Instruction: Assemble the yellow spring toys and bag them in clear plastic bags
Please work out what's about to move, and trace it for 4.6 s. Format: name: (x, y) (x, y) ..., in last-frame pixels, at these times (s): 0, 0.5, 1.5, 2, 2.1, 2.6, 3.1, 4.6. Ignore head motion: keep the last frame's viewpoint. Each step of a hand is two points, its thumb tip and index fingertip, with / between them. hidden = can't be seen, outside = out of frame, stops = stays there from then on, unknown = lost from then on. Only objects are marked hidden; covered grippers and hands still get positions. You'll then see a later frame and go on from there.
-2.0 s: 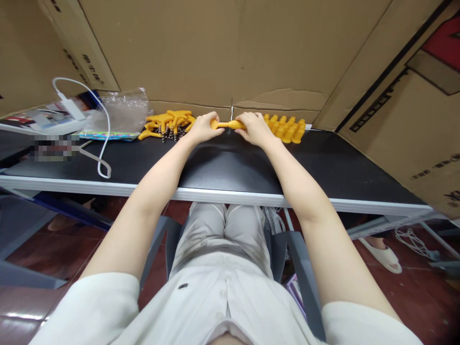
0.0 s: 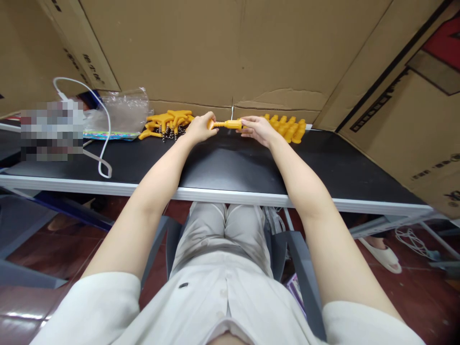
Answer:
yellow corkscrew toy with sleeve: (229, 124) (228, 117) (234, 120) (239, 121) stops
yellow handle with metal spiral: hidden hidden hidden hidden hidden hidden (176, 127) (213, 117)
yellow flared plastic sleeve: hidden hidden hidden (266, 129) (266, 130) (265, 136) (239, 135) (238, 128)
left hand: (215, 132)/(216, 123) (219, 129)/(214, 105) (215, 131)/(218, 131) (216, 133)/(219, 134) (216, 133)/(218, 135) (196, 121)/(191, 110) (197, 132)/(192, 123) (232, 117)/(227, 122)
right hand: (235, 119)/(239, 121) (236, 113)/(240, 113) (237, 130)/(236, 125) (263, 124)/(263, 124) (260, 120)/(262, 122) (265, 127)/(264, 125) (241, 132)/(234, 127) (238, 134)/(236, 128)

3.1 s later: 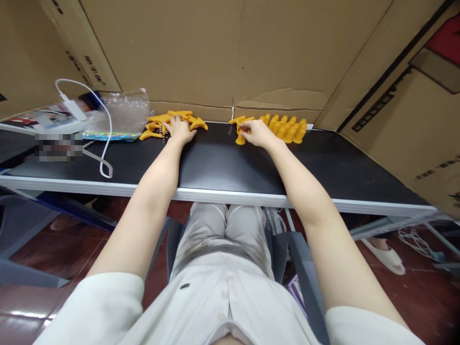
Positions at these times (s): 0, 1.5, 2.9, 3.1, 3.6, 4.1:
yellow handle with metal spiral: (177, 127) (214, 117) (219, 126) stops
left hand: (198, 132)/(193, 124) (233, 117)/(228, 122) (216, 136)/(221, 123) (217, 135)/(222, 122) (216, 135)/(220, 127) (217, 133)/(220, 129)
right hand: (241, 132)/(235, 128) (239, 134)/(237, 128) (235, 134)/(233, 124) (235, 133)/(234, 122) (236, 116)/(244, 127) (238, 123)/(244, 125)

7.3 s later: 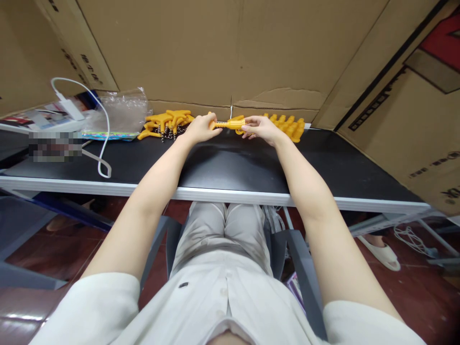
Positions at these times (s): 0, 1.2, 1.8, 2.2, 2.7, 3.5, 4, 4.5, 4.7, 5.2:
yellow handle with metal spiral: (216, 124) (216, 124) (217, 123) (217, 123) (216, 123) (226, 110) (228, 119) stops
yellow flared plastic sleeve: (236, 125) (237, 125) (237, 124) (236, 123) (235, 124) (229, 119) (231, 127) stops
left hand: (218, 130)/(217, 124) (219, 132)/(219, 124) (218, 131)/(217, 123) (218, 130)/(215, 124) (218, 130)/(216, 124) (213, 131)/(214, 132) (214, 134)/(216, 136) (214, 134)/(216, 137) (215, 135)/(216, 137) (202, 129)/(204, 127)
right hand: (236, 129)/(241, 124) (236, 116)/(241, 127) (240, 117)/(243, 125) (235, 115)/(239, 125) (236, 119)/(239, 123) (231, 123)/(221, 117) (236, 121)/(237, 114) (259, 122)/(257, 118) (264, 122)/(262, 118) (263, 125)/(260, 122)

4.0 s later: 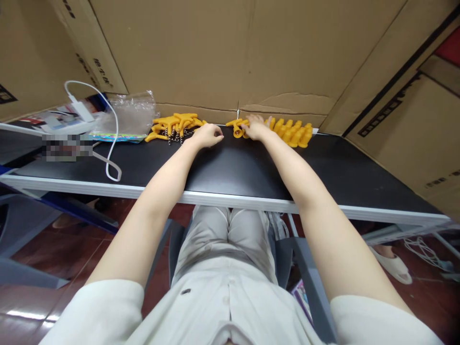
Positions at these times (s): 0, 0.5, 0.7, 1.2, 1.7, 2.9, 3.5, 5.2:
yellow handle with metal spiral: hidden hidden hidden (191, 126) (190, 126) (215, 114) (212, 112) (223, 131)
yellow flared plastic sleeve: hidden hidden (271, 132) (271, 135) (261, 143) (238, 140) (237, 136) (240, 132)
left hand: (220, 138)/(221, 139) (220, 138)/(221, 141) (221, 138)/(222, 141) (208, 132)/(210, 131) (201, 138)/(204, 134) (216, 118)/(207, 109) (216, 115)/(202, 101) (220, 140)/(224, 129)
right hand: (242, 125)/(244, 118) (265, 127)/(263, 123) (271, 127)/(268, 122) (270, 129)/(266, 127) (257, 140)/(256, 137) (243, 143)/(237, 137) (237, 144)/(236, 139) (243, 137)/(237, 129)

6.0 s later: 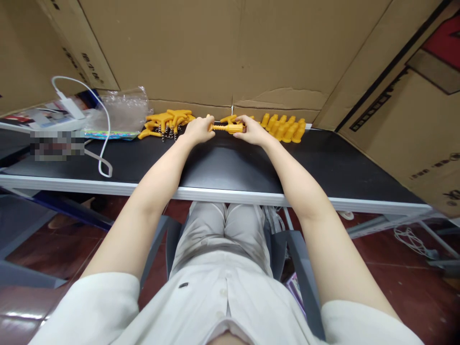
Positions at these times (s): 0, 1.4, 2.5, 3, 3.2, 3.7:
right hand: (233, 137)/(231, 123) (233, 112)/(238, 126) (233, 124)/(237, 120) (234, 121)/(239, 121) (233, 120)/(238, 122) (232, 115)/(239, 124)

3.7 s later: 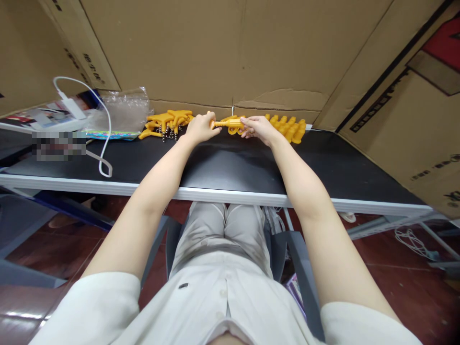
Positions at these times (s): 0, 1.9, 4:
yellow handle with metal spiral: (216, 123) (227, 107) (222, 119)
yellow flared plastic sleeve: (234, 123) (241, 109) (226, 127)
yellow flared plastic sleeve: hidden (266, 122) (263, 136)
left hand: (218, 130)/(215, 121) (215, 129)/(215, 127) (213, 135)/(215, 134)
right hand: (233, 116)/(239, 125) (229, 108)/(233, 105) (255, 128)/(258, 125)

